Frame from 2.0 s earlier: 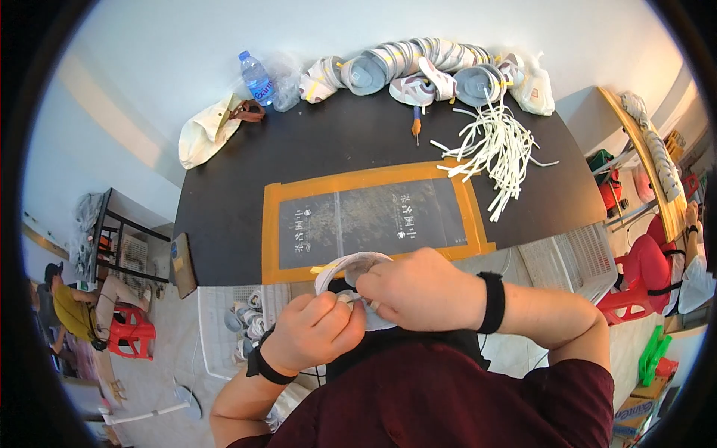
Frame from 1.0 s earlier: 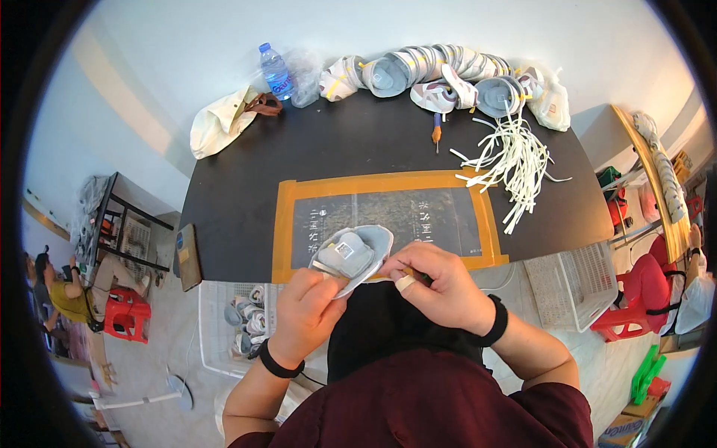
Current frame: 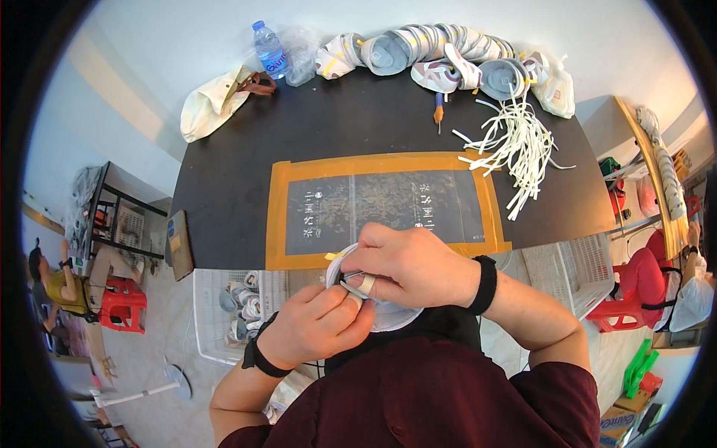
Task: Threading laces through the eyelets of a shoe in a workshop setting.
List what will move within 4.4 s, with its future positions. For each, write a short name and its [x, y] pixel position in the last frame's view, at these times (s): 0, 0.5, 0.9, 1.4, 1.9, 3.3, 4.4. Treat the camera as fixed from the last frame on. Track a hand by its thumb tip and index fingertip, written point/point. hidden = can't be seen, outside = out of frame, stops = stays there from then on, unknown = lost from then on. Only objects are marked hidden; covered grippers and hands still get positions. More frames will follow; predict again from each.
white and pink shoe upper: [364, 286] [357, 283] [345, 273] [348, 287] [345, 265] [332, 270] [343, 267]
white flat shoelace: hidden hidden [354, 263] [366, 264] [383, 301] [326, 297] [344, 292]
green-handled lacing hook tool: [354, 276] [376, 286] [377, 277] [386, 263] hidden [368, 289] [378, 287]
left hand: [355, 317]/[367, 312] [346, 314]/[356, 309] [342, 307]/[354, 301] [347, 325]/[361, 313] [331, 302]/[336, 281] [311, 282]/[323, 266] [329, 281]/[331, 269]
right hand: [361, 281]/[360, 272] [382, 291]/[372, 277] [366, 285]/[373, 277] [359, 276]/[362, 278] [397, 290]/[385, 280] [362, 296]/[358, 288] [363, 302]/[344, 278]

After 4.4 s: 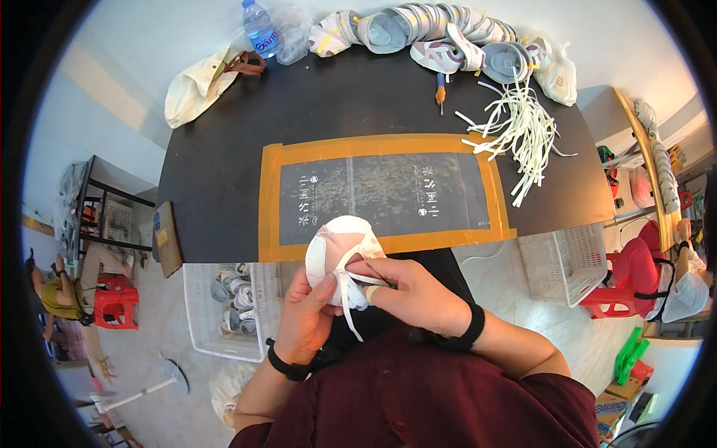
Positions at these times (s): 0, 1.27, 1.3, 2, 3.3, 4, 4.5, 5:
white and pink shoe upper: [342, 258] [352, 270] [349, 268] [334, 262] [339, 273] [334, 270] [318, 275] [319, 273]
white flat shoelace: [344, 284] [332, 285] [332, 286] [323, 279] [332, 292] [325, 286] [334, 285] [337, 278]
green-handled lacing hook tool: [381, 278] hidden hidden [406, 253] [416, 255] [436, 217] [412, 223] [391, 250]
left hand: [328, 273]/[330, 259] [337, 281]/[335, 270] [335, 280]/[333, 269] [309, 275]/[304, 247] [315, 293]/[309, 270] [316, 289]/[304, 257] [308, 279]/[302, 256] [300, 264]/[303, 243]
right hand: [365, 295]/[344, 270] [367, 271]/[364, 276] [364, 273]/[361, 278] [377, 265]/[383, 255] [387, 264]/[388, 261] [439, 230]/[434, 222] [393, 226]/[390, 222] [370, 264]/[369, 268]

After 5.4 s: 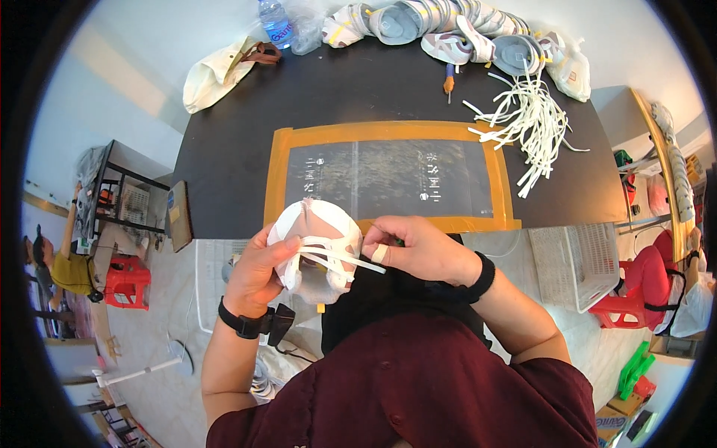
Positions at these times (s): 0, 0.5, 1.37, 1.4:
white and pink shoe upper: [316, 250] [349, 230] [365, 248] [365, 248]
white flat shoelace: [330, 254] [355, 214] [376, 240] [377, 240]
green-handled lacing hook tool: [390, 237] [367, 260] [384, 280] [384, 280]
left hand: [296, 238]/[302, 220] [327, 235]/[342, 219] [360, 251]/[368, 242] [361, 251]/[368, 242]
right hand: [367, 250]/[368, 251] [378, 258]/[362, 242] [396, 267]/[380, 257] [396, 267]/[381, 257]

